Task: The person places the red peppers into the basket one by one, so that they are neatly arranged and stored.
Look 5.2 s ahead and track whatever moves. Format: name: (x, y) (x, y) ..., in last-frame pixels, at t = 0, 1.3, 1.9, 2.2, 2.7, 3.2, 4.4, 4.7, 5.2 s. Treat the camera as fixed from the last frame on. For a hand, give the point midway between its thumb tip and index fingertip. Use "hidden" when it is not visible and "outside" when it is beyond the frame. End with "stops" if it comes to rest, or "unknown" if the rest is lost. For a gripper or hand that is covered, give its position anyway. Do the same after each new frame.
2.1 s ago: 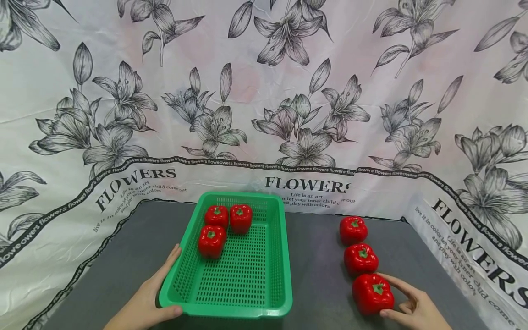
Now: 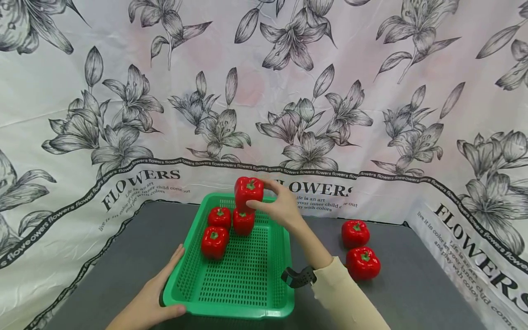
red bell pepper: (249, 192) (240, 240) stops
right hand: (257, 190) (248, 236) (249, 238) (250, 235) (265, 208) (320, 215) (375, 260) (370, 262) (369, 261)

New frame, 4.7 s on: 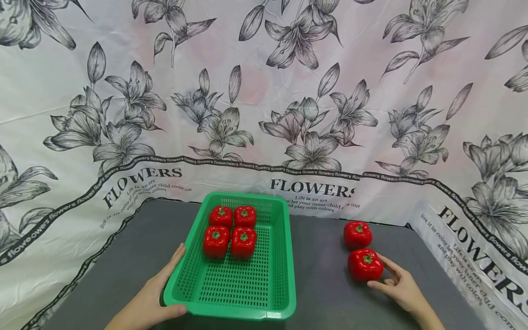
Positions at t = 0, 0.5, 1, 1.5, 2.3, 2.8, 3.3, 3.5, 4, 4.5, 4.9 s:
red bell pepper: (365, 266) (365, 266) (366, 266) (368, 263) (327, 216) (282, 205) (227, 217) (216, 225) (210, 247) (204, 261) (207, 267)
right hand: (372, 264) (371, 263) (372, 264) (375, 259) (339, 213) (293, 202) (238, 213) (226, 221) (219, 241) (213, 255) (215, 265)

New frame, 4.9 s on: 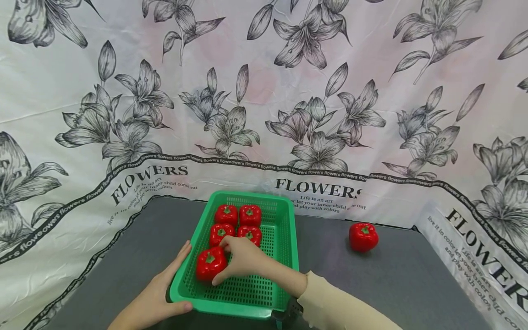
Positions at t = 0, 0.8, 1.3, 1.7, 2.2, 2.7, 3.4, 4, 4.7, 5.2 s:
red bell pepper: (363, 237) (363, 237) (363, 237) (363, 237) (363, 237) (363, 237) (363, 235) (363, 232) (347, 200) (314, 185)
right hand: (220, 263) (224, 269) (232, 249) (281, 218) (355, 207) (373, 225) (370, 233) (369, 230) (356, 196) (324, 182)

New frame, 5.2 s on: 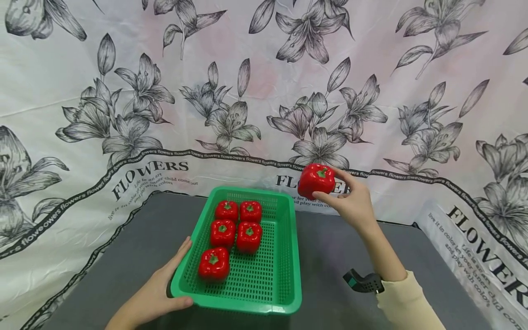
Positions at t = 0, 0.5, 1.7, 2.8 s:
red bell pepper: (316, 182) (270, 185) (246, 244) (245, 259)
right hand: (326, 178) (279, 183) (253, 241) (253, 258)

